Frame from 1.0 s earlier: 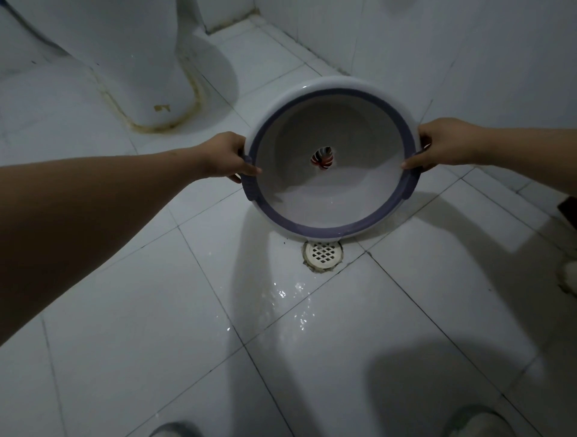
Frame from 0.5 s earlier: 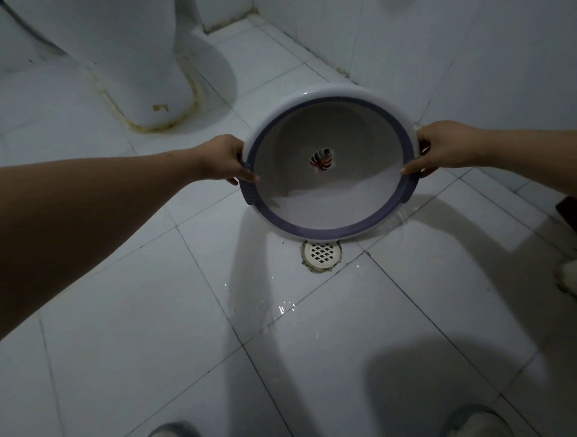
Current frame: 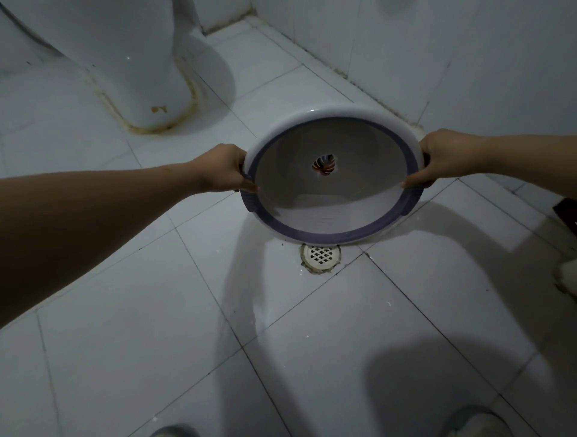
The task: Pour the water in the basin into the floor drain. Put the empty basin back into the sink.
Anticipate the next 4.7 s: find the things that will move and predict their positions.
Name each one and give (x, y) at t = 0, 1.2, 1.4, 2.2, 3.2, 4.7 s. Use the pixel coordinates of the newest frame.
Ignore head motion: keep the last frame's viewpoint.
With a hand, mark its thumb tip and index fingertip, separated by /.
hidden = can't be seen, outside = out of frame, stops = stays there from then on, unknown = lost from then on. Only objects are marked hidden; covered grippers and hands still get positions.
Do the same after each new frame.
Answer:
white plastic basin with purple rim: (332, 174) (326, 193) (329, 192) (323, 169) (317, 177) hidden
left hand: (257, 190)/(250, 181) (245, 222)/(226, 216) (248, 224)/(233, 216) (247, 195)/(236, 207) (248, 154)/(242, 179) unknown
right hand: (400, 186)/(411, 179) (406, 228)/(434, 212) (407, 234)/(434, 215) (397, 177)/(402, 181) (379, 154)/(387, 165) unknown

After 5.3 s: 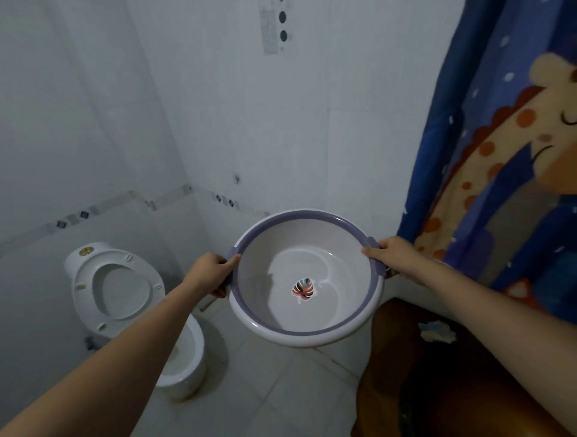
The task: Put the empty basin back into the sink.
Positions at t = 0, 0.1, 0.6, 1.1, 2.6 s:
white plastic basin with purple rim: (306, 278) (324, 283) (414, 320) (545, 378) outside
left hand: (245, 255)/(235, 280) (260, 257)/(251, 281) (352, 274)/(335, 294) (461, 295)/(436, 312) (429, 405)/(419, 394)
right hand: (365, 250)/(373, 261) (382, 258)/(390, 269) (501, 313)/(511, 332) outside outside

